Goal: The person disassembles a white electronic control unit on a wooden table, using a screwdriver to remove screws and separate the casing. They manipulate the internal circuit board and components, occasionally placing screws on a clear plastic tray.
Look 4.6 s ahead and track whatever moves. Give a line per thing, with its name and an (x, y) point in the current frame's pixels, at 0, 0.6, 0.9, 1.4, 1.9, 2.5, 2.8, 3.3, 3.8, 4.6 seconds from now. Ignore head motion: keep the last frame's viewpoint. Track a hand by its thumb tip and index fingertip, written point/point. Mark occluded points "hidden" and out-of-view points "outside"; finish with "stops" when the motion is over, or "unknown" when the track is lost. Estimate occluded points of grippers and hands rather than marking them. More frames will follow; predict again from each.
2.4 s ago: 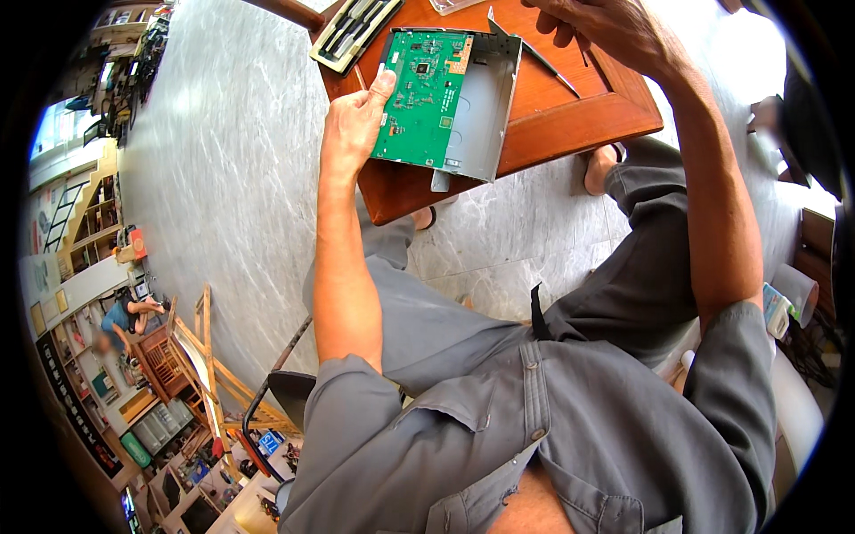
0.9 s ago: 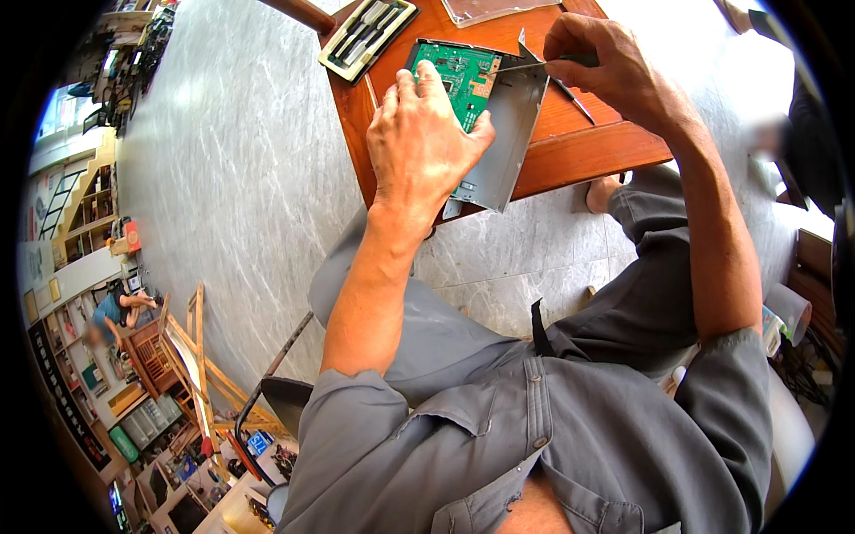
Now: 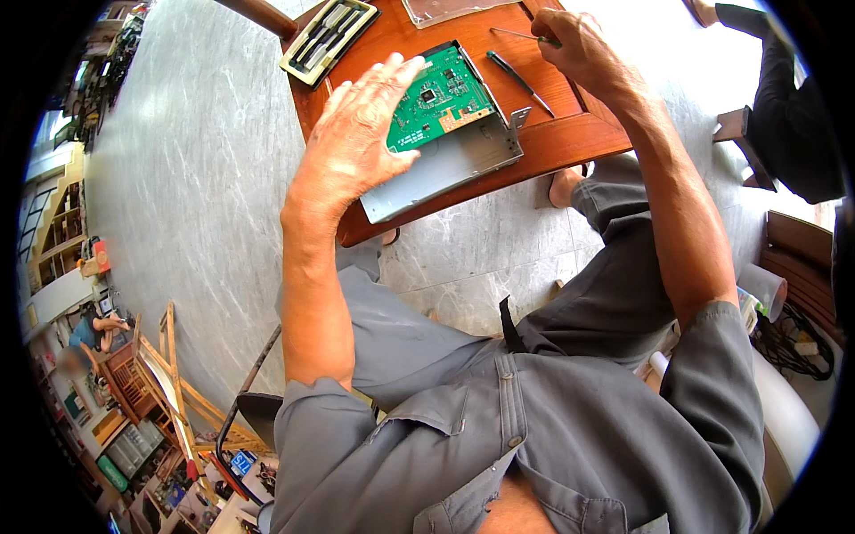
metal chassis with green circuit board: (430, 131) (418, 122) (413, 119) (411, 123) (412, 125) (411, 125) stops
green-handled screwdriver: (532, 37) (507, 31) (533, 56) stops
black precision screwdriver: (518, 81) (518, 81) (527, 66) (451, 24) (437, 28) (438, 32) (437, 32) (436, 33) (436, 33) (433, 39)
left hand: (410, 148)/(423, 62) (382, 134)/(400, 59) (441, 128)/(420, 110) (501, 192)/(486, 168) (499, 188)/(487, 164) (480, 175)/(482, 165) (479, 174)/(483, 165) stops
right hand: (543, 39)/(542, 32) (500, 59)/(519, 52) (503, 55)/(519, 43) outside outside outside outside outside outside (466, 3)/outside

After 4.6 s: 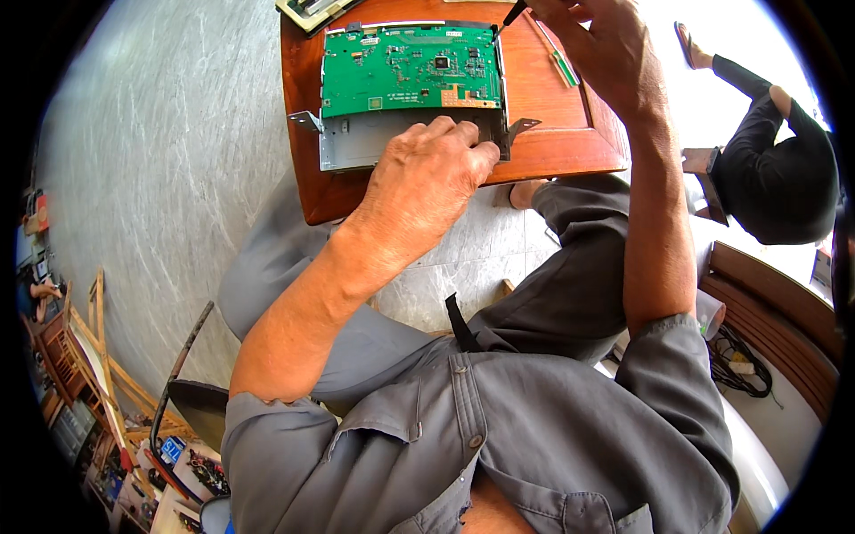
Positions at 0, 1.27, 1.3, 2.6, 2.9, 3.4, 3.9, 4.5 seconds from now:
left hand: (470, 163)/(477, 160) (474, 163)/(479, 157) (473, 163)/(479, 156) (516, 9)/(540, 15) (523, 5)/(542, 10) outside (512, 0)/outside outside

